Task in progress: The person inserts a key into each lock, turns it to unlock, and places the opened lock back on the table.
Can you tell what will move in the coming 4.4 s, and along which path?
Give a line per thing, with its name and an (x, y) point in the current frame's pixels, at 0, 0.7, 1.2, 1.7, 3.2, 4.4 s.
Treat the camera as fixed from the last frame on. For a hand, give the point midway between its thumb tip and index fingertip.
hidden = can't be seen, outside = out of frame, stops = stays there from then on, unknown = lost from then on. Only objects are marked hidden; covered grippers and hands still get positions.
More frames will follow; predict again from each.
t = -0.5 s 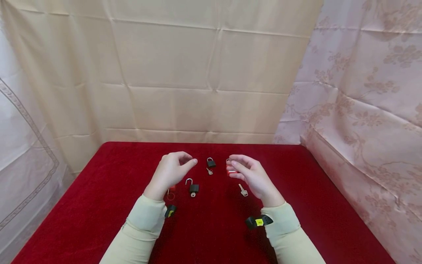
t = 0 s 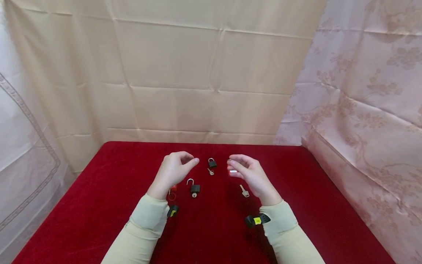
small silver key with ring: (211, 172) (211, 172) (211, 172) (209, 172) (207, 173) (214, 164)
left hand: (197, 160) (194, 164) stops
right hand: (230, 160) (219, 160) (213, 166) (211, 173) (212, 175) (216, 167)

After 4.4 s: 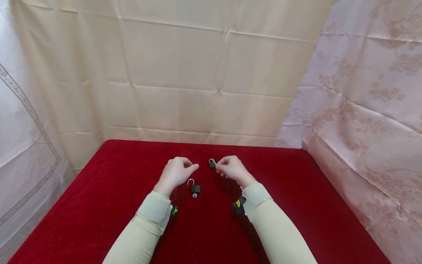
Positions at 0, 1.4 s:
small silver key with ring: (216, 164) (238, 157)
left hand: (197, 167) (209, 165)
right hand: (217, 168) (239, 161)

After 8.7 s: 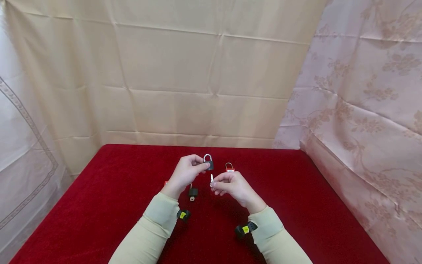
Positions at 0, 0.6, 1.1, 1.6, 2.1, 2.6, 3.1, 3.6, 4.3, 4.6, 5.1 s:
small silver key with ring: (212, 180) (212, 180) (212, 179) (212, 180) (213, 180) (213, 179) (213, 178) (213, 177) (213, 177) (212, 174) (214, 172)
right hand: (213, 185) (213, 184) (213, 183) (213, 182) (213, 181) (213, 180) (213, 179) (213, 177) stops

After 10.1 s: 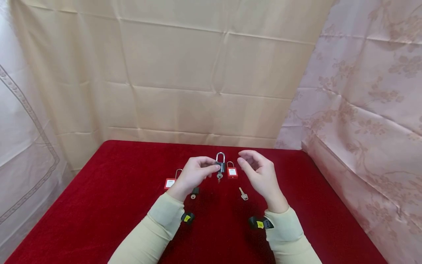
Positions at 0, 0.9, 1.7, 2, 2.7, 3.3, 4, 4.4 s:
black padlock with silver shackle: (220, 165) (226, 175) (227, 176) (226, 176) (226, 175) stops
small silver key with ring: (220, 175) (223, 184) (223, 185) (223, 185) (222, 185) stops
left hand: (220, 167) (225, 175) (226, 176) (226, 175) (225, 174) stops
right hand: (239, 158) (232, 163) (230, 167) (231, 166) (232, 164) (227, 167) (228, 166) (233, 165)

